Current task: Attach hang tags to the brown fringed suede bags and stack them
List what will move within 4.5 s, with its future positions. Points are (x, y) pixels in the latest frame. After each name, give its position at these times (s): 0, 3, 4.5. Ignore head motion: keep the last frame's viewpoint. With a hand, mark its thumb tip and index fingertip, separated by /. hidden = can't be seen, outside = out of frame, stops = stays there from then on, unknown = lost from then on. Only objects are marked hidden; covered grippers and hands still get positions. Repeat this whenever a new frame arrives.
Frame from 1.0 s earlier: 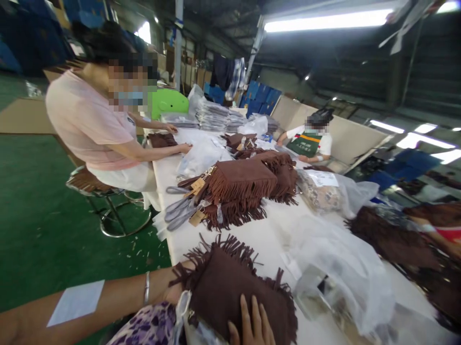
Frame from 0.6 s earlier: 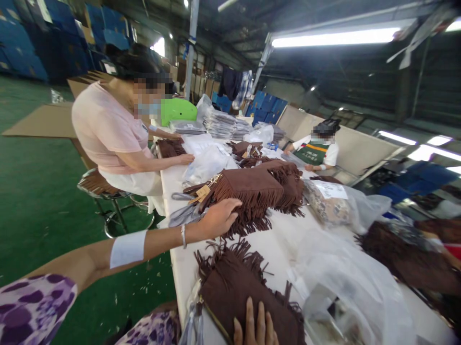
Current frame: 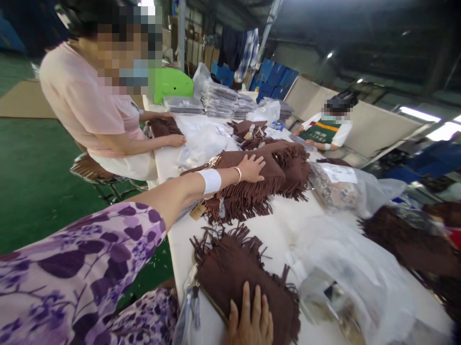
left hand: (266, 178)/(264, 163) (200, 266)/(212, 266) outside
right hand: (238, 303)/(252, 288) outside outside

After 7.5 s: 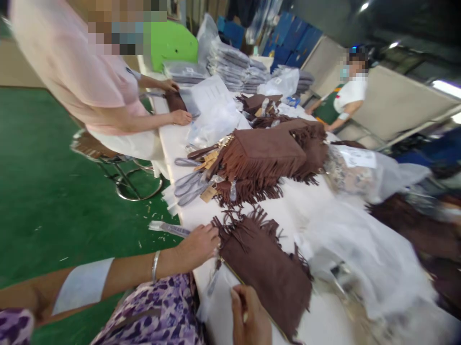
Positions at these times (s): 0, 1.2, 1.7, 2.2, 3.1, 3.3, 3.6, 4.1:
brown fringed suede bag: (265, 268) (258, 257) stops
left hand: (215, 251)/(217, 244) (206, 258)/(213, 254) (207, 258)/(216, 253) (208, 257)/(215, 255) (210, 257)/(213, 258) (209, 255)/(210, 259) (208, 249)/(209, 250) (206, 245)/(211, 244)

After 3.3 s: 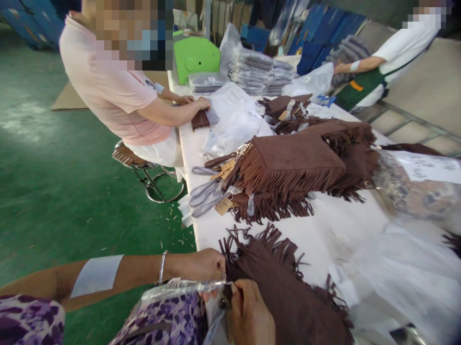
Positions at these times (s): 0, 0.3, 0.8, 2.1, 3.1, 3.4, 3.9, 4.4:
brown fringed suede bag: (282, 291) (282, 291) (283, 291) (283, 291) (277, 282) (279, 285) stops
kraft paper hang tag with string: hidden hidden hidden hidden (226, 309) (226, 310) (225, 310) (224, 293)
left hand: (221, 280)/(222, 286) (220, 273)/(222, 274) (219, 267)/(224, 266) (214, 266)/(217, 269) (224, 267)/(227, 254) (224, 277)/(226, 274) (223, 272)/(227, 275) (228, 275)/(228, 273)
right hand: (238, 288)/(234, 294) (239, 289)/(234, 291) (238, 287)/(232, 290) (238, 291)/(232, 285) (232, 271)/(229, 271) (235, 271)/(231, 268) (235, 272)/(232, 271) (237, 274)/(235, 274)

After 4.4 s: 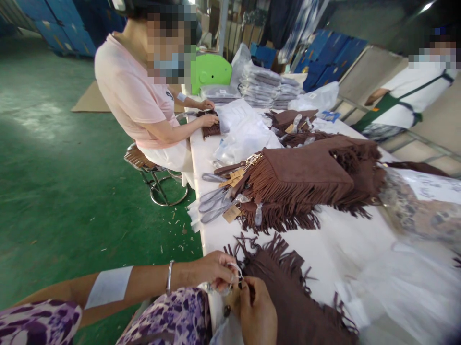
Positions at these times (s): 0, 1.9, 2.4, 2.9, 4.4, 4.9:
brown fringed suede bag: (288, 299) (283, 288) (285, 297) (287, 299) (282, 302) (245, 265)
kraft paper hang tag with string: (233, 303) (239, 295) (240, 298) (242, 302) hidden hidden
left hand: (237, 283)/(237, 282) (233, 292)/(235, 286) (236, 288)/(235, 287) (236, 291)/(235, 290) (251, 284)/(254, 267) (280, 267)/(276, 252)

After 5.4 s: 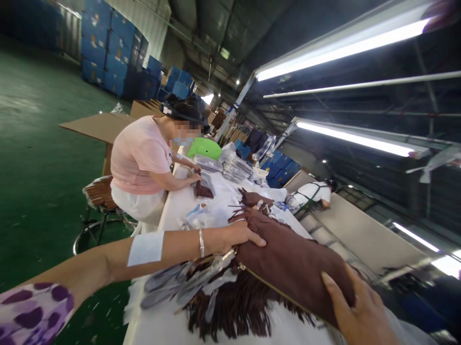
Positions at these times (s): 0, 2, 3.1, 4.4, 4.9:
brown fringed suede bag: (292, 264) (257, 253) stops
left hand: (265, 248)/(266, 242) outside/(237, 343) unknown

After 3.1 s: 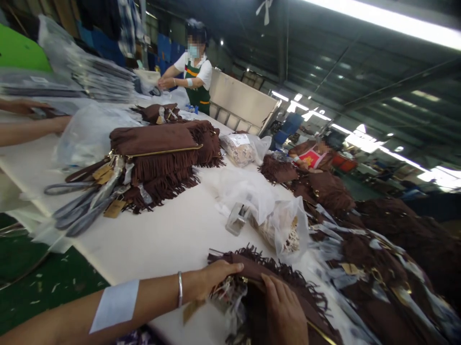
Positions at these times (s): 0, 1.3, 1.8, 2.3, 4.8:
brown fringed suede bag: (277, 292) (184, 236) (159, 230) (166, 140) (156, 134)
left hand: (246, 266)/(246, 280) (198, 242)/(196, 245) (155, 237)/(156, 237) (122, 137)/(136, 139) (225, 269)/(230, 277)

